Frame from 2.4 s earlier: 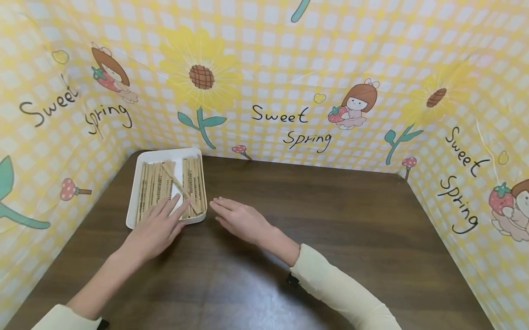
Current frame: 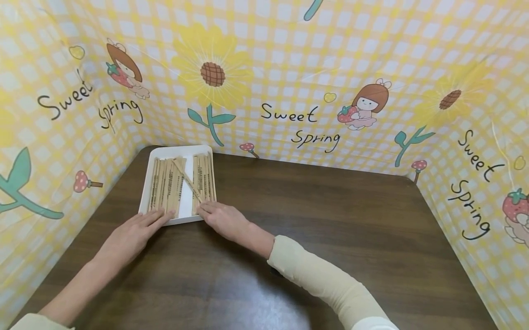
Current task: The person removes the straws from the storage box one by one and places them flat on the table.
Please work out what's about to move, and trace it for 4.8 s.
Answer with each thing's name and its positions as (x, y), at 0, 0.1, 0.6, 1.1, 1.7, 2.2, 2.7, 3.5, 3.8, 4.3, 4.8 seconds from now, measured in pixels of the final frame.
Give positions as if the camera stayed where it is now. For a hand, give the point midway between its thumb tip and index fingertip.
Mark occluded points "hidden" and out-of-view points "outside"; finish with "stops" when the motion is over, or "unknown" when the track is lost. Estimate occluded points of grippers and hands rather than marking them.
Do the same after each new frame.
white plastic tray: (179, 185) (179, 185) (186, 187) (195, 189) (203, 190) (211, 191) (221, 192) (238, 194) (243, 194) (251, 196) (260, 196)
left hand: (153, 221) (154, 222) (160, 223) (168, 224) (178, 225) (186, 226) (196, 227) (213, 228) (218, 229) (225, 229) (234, 229)
right hand: (195, 212) (196, 212) (203, 214) (211, 216) (219, 219) (226, 221) (235, 223) (250, 226) (257, 228) (263, 229) (272, 230)

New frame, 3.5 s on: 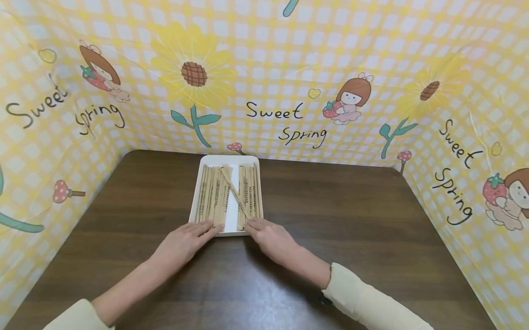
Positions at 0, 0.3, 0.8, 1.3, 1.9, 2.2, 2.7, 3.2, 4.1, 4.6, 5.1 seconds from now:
white plastic tray: (227, 195) (233, 195) (241, 196) (250, 195) (257, 195) (261, 195) (267, 194) (272, 194) stops
left hand: (204, 231) (209, 231) (216, 231) (225, 231) (235, 228) (239, 228) (245, 227) stops
right hand: (242, 226) (248, 227) (255, 229) (264, 229) (271, 228) (275, 228) (281, 227) (286, 226) (285, 226) (274, 209) (272, 190)

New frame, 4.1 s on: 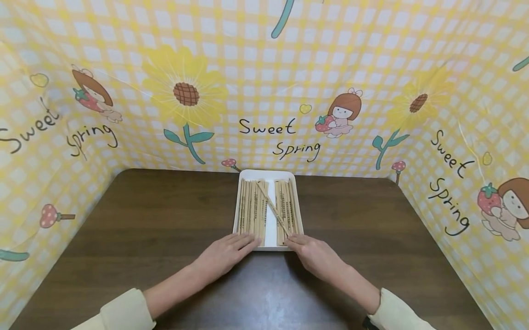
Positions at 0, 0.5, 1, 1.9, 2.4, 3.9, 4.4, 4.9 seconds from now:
paper-wrapped straw: (273, 209) (273, 209) (273, 209) (270, 208) (270, 208) (310, 209) (321, 214) (329, 216)
right hand: (281, 243) (270, 226) (268, 206) (262, 207) (263, 207) (300, 202) (311, 209) (317, 211)

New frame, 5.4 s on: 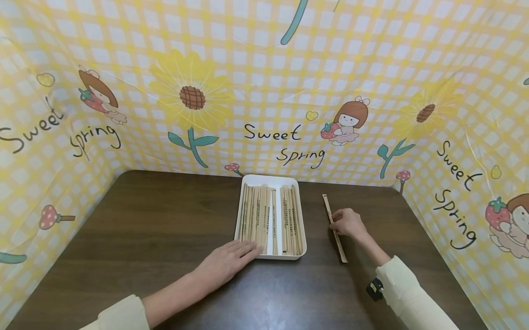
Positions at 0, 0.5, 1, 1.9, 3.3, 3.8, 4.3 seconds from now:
paper-wrapped straw: (274, 221) (274, 221) (274, 221) (274, 221) (272, 220) (276, 217) (299, 208)
right hand: (321, 221) (319, 219) (303, 211) (271, 209) (266, 216) (268, 208) (289, 199)

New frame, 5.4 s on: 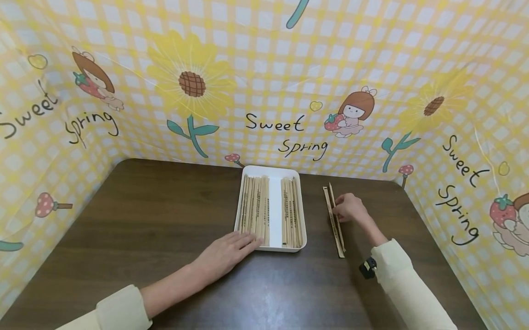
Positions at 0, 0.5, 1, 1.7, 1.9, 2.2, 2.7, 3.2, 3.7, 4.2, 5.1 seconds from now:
paper-wrapped straw: (283, 212) (283, 212) (283, 212) (283, 212) (283, 212) (283, 212) (283, 212) (280, 211) (276, 209) (275, 210) (299, 205)
right hand: (324, 205) (324, 208) (324, 207) (301, 200) (293, 200) (286, 200) (276, 204) (273, 206) (272, 209) (268, 203) (291, 196)

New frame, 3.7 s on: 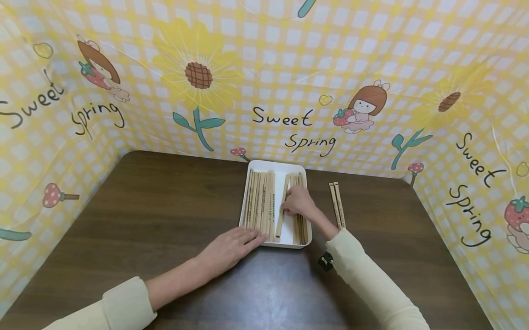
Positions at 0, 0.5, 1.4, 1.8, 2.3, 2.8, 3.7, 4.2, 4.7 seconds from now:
paper-wrapped straw: (283, 206) (282, 206) (306, 202) (321, 205) (336, 212) (343, 216) (346, 217) (347, 218) (348, 224)
right hand: (277, 205) (274, 199) (297, 192) (312, 196) (327, 204) (333, 206) (335, 209) (335, 208) (326, 198)

